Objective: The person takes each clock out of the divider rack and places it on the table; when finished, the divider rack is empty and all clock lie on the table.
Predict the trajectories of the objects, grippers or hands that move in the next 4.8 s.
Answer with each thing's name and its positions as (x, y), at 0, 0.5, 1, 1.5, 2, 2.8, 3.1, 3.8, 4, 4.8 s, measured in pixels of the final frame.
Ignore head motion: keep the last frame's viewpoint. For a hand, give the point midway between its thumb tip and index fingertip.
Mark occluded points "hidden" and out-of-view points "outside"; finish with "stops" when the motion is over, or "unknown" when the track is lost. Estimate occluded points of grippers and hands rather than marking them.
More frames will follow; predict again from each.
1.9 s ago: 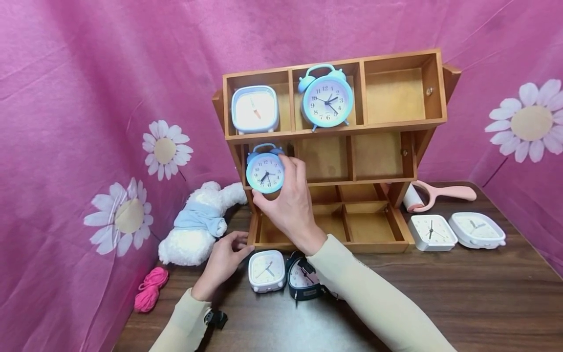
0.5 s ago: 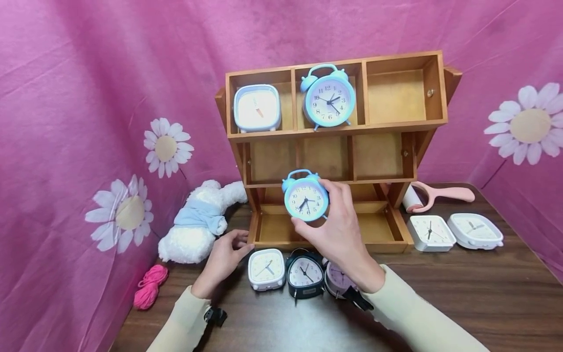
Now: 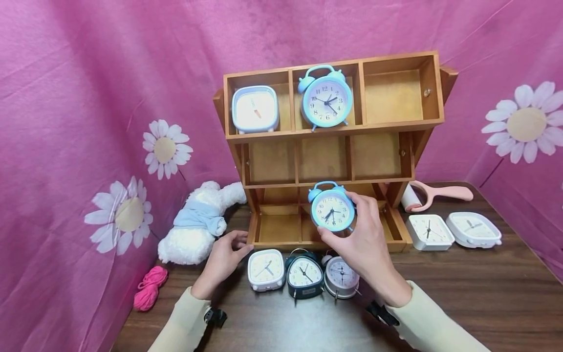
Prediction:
light blue twin-bell alarm clock: (333, 211) (346, 221) (363, 240) (378, 258) (384, 269) (381, 276) stops
right hand: (340, 214) (355, 224) (373, 244) (387, 262) (395, 273) (389, 279) (389, 278) (389, 276) (388, 274) (380, 255)

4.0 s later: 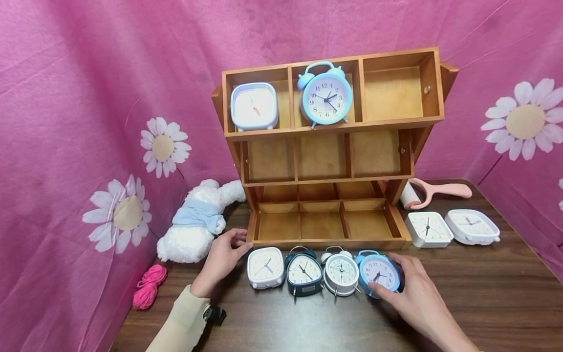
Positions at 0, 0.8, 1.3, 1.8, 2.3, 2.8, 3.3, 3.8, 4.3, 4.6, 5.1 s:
right hand: (388, 271) (380, 252) (380, 229) (377, 197) (368, 170) (367, 148) (357, 123) (348, 109) (341, 98) (336, 93) (332, 93)

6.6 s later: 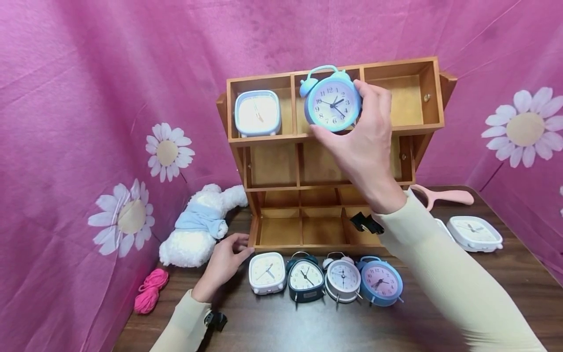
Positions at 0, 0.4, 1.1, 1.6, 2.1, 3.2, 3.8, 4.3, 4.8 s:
light blue twin-bell alarm clock: (333, 104) (346, 110) (372, 129) (401, 143) (416, 155) (435, 215) (439, 227) (441, 246) (439, 264)
right hand: (338, 102) (353, 109) (377, 130) (407, 146) (422, 158) (443, 217) (453, 232) (455, 248) (452, 264)

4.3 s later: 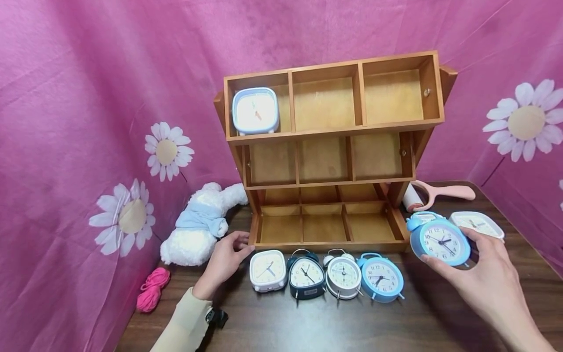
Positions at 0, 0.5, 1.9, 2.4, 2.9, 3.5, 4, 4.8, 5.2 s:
light blue twin-bell alarm clock: (442, 242) (440, 261) (437, 277) (440, 279) (419, 275) stops
right hand: (456, 244) (454, 260) (449, 278) (448, 279) (449, 270) (435, 255) (417, 236) (393, 198) (401, 201)

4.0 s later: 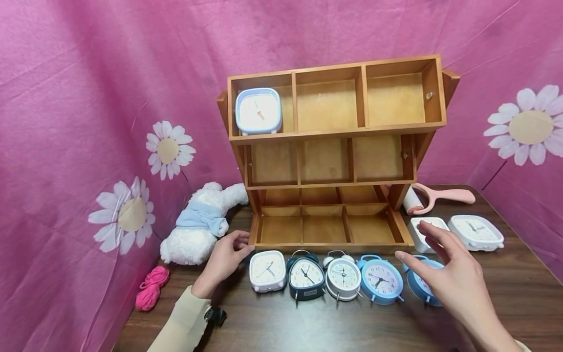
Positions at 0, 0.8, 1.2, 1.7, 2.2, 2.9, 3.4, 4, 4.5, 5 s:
right hand: (417, 239) (394, 200) (402, 203) (398, 204) (386, 198) (348, 166) (315, 140) (278, 113) (263, 103) (257, 101)

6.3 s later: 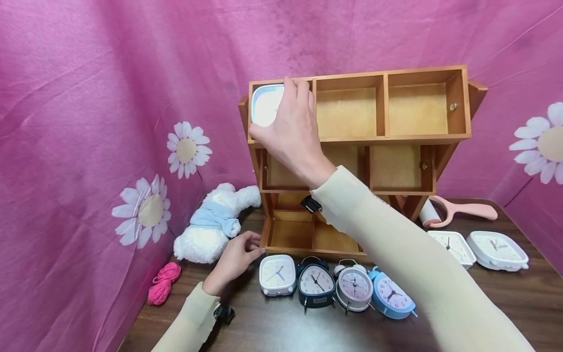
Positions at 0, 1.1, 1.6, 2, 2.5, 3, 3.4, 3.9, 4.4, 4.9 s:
periwinkle rounded square clock: (272, 108) (289, 123) (307, 138) (323, 153) (361, 168) (392, 185) (426, 210) (473, 242) (502, 274) (514, 287)
right hand: (274, 98) (293, 116) (310, 129) (325, 144) (363, 163) (393, 181) (429, 206) (479, 235) (512, 263) (523, 275)

